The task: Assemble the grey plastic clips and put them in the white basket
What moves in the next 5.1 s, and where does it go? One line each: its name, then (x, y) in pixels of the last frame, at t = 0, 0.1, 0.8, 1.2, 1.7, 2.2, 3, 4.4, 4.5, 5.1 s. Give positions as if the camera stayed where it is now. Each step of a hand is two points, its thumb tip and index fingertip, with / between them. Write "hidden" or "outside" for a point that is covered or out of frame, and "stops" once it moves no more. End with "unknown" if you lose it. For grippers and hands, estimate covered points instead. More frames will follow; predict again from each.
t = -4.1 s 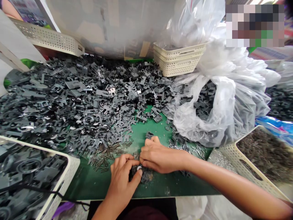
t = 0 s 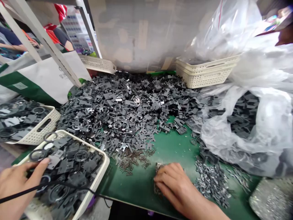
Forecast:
grey plastic clip base: hidden hidden (150, 148) (169, 185) (171, 189) stops
small grey plastic slider: hidden hidden hidden hidden hidden hidden (145, 148) (164, 168) (165, 168) (172, 165)
right hand: (159, 183)/(155, 185) (155, 173)/(153, 176) (153, 145)/(154, 144) (188, 175)/(184, 174) (193, 169)/(194, 173) (180, 168)/(181, 170) (177, 161)/(175, 160) (168, 173)/(167, 161) (167, 172)/(166, 159) (178, 166)/(178, 171)

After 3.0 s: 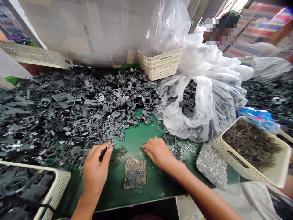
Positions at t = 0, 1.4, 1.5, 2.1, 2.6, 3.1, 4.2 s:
small grey plastic slider: (108, 147) (127, 162) (128, 162) (137, 156) (132, 156) (132, 164) (135, 170)
left hand: (110, 148)/(111, 145) (125, 161)/(125, 170) (125, 162)/(124, 171) (121, 144)/(123, 146) (125, 159)/(125, 158) (125, 170)/(126, 159) (130, 181)/(138, 174)
right hand: (144, 149)/(143, 149) (131, 166)/(129, 154) (130, 165)/(129, 152) (141, 155)/(141, 159) (136, 154)/(137, 160) (137, 162)/(142, 171) (144, 173)/(142, 169)

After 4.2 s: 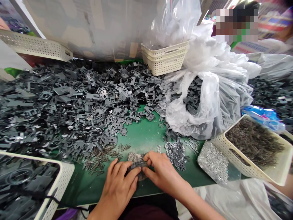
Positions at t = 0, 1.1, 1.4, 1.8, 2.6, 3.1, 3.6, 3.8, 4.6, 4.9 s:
grey plastic clip base: (139, 172) (135, 176) (136, 176) (137, 176) (140, 176) stops
grey plastic ring piece: hidden (124, 155) (129, 171) (129, 170) (135, 168) (135, 169) (135, 168) (138, 163) (136, 157) (139, 158)
left hand: (133, 175)/(141, 168) (125, 156)/(123, 155) (133, 174)/(127, 167) (132, 173)/(131, 163) (134, 172)/(136, 167) (134, 172)/(136, 166) (134, 172)/(136, 167) (134, 170)/(135, 166) (140, 179)/(139, 166) (138, 180)/(140, 167)
right hand: (147, 167)/(145, 164) (133, 166)/(135, 164) (140, 177)/(137, 171) (139, 172)/(136, 167) (138, 160)/(135, 158) (139, 166)/(144, 168) (139, 163)/(144, 166) (134, 150)/(137, 149) (148, 171)/(144, 164) (148, 177)/(146, 171)

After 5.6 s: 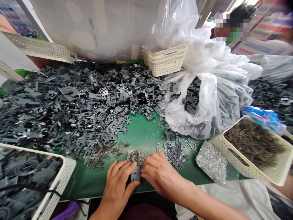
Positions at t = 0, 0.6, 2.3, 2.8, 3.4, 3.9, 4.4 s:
grey plastic clip base: (136, 175) (133, 170) hidden outside hidden hidden hidden
grey plastic ring piece: (135, 158) (133, 155) hidden outside hidden hidden hidden
grey plastic clip base: hidden hidden hidden hidden (122, 155) (136, 166) (137, 167)
right hand: (143, 174)/(145, 176) (139, 174)/(140, 170) (116, 160)/(117, 163) (102, 110)/(99, 106) (125, 163)/(124, 164) (158, 144)/(160, 147) (156, 147)/(155, 151)

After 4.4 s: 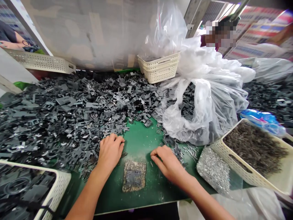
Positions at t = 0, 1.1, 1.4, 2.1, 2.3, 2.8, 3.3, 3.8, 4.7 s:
small grey plastic slider: hidden (134, 165) (133, 172) (137, 161) (137, 158) (134, 148) (118, 153) (119, 148) (136, 174)
left hand: (122, 143)/(124, 142) (129, 166)/(134, 163) (127, 171)/(133, 167) (121, 153)/(124, 149) (125, 151)/(126, 150) (126, 156)/(126, 159) (119, 156)/(122, 159) (113, 158)/(114, 155) (125, 184)/(128, 164)
right hand: (153, 156)/(153, 160) (136, 162)/(138, 163) (136, 171)/(136, 169) (141, 160)/(141, 161) (140, 159)/(141, 160) (136, 150)/(135, 148) (123, 156)/(120, 156) (124, 149)/(123, 149) (141, 174)/(144, 180)

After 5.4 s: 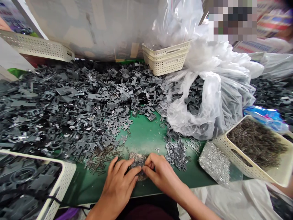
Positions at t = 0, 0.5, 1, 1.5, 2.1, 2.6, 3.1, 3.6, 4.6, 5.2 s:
grey plastic clip base: (139, 169) (135, 169) (139, 177) (139, 177) (139, 177) (139, 177) (139, 177) (139, 177) (133, 178) hidden
grey plastic ring piece: hidden hidden (133, 144) (132, 159) (139, 157) (135, 149) (131, 161) (127, 166) (130, 171) (127, 173)
left hand: (133, 175)/(140, 169) (100, 136)/(101, 129) (134, 157)/(139, 150) (130, 143)/(130, 138) (133, 152)/(132, 146) (116, 146)/(109, 138) (133, 166)/(133, 161) (131, 165)/(130, 161) (136, 179)/(133, 165) (134, 172)/(136, 164)
right hand: (145, 167)/(147, 169) (144, 166)/(145, 169) (138, 157)/(135, 151) (140, 164)/(136, 159) (140, 159)/(137, 155) (141, 153)/(140, 148) (140, 167)/(138, 162) (138, 171)/(135, 165) (139, 177)/(137, 175) (129, 174)/(126, 173)

